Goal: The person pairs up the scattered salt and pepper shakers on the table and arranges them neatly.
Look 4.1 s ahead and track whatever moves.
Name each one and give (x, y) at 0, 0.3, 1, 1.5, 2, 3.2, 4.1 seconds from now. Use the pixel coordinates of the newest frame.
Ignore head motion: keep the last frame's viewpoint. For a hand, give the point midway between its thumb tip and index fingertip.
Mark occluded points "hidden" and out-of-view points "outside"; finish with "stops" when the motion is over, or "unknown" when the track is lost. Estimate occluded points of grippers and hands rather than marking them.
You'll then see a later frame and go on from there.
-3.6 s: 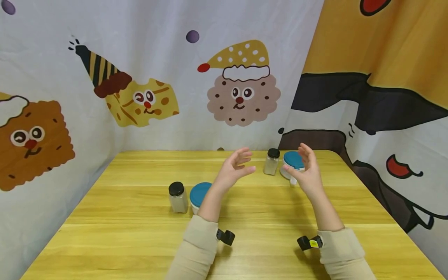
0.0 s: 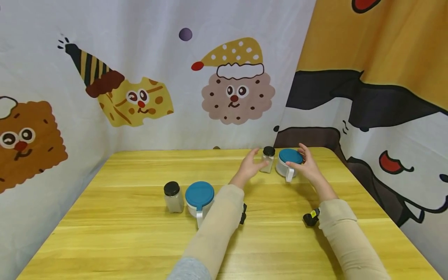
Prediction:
right hand: (296, 152) (296, 154) (297, 157) (298, 158) (298, 159) (296, 161) (297, 163)

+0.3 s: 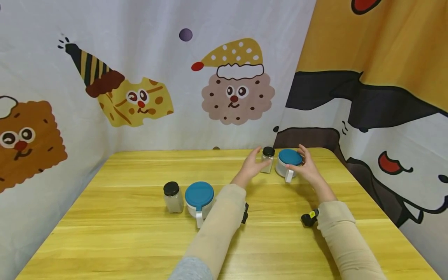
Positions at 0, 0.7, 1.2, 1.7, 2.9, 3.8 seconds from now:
right hand: (296, 154) (296, 158) (298, 159) (297, 160) (296, 162) (297, 163)

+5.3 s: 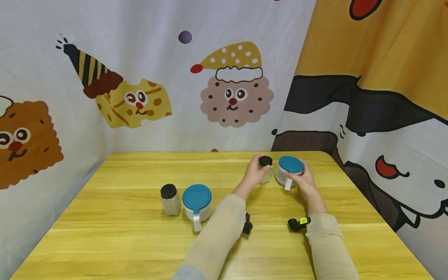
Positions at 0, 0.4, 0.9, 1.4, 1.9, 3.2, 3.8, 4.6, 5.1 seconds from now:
glass shaker with black cap: (265, 170) (265, 169) (266, 168) (266, 170) (267, 170) (268, 177) (267, 180) (265, 185) (265, 187)
white seasoning pot with blue lid: (290, 172) (290, 171) (289, 170) (288, 171) (287, 173) (289, 176) (290, 178) (290, 180) (290, 181)
left hand: (269, 159) (269, 158) (270, 158) (269, 159) (271, 160) (271, 168) (271, 171) (270, 176) (269, 178)
right hand: (295, 166) (295, 166) (294, 165) (293, 166) (291, 167) (293, 170) (294, 172) stops

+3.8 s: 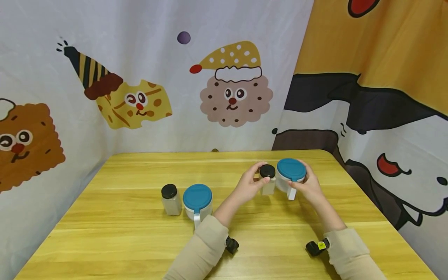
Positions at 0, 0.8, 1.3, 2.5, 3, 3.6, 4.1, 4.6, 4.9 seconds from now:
glass shaker with black cap: (267, 180) (266, 184) (265, 187) (257, 191) (256, 192) (254, 194) (253, 196) stops
white seasoning pot with blue lid: (290, 177) (291, 179) (291, 180) (287, 186) (285, 190) (284, 193) (281, 195) stops
left hand: (271, 171) (270, 175) (269, 177) (261, 183) (260, 184) (259, 186) (258, 188) stops
right hand: (295, 171) (294, 173) (295, 174) (291, 181) (290, 185) (288, 188) (286, 190) stops

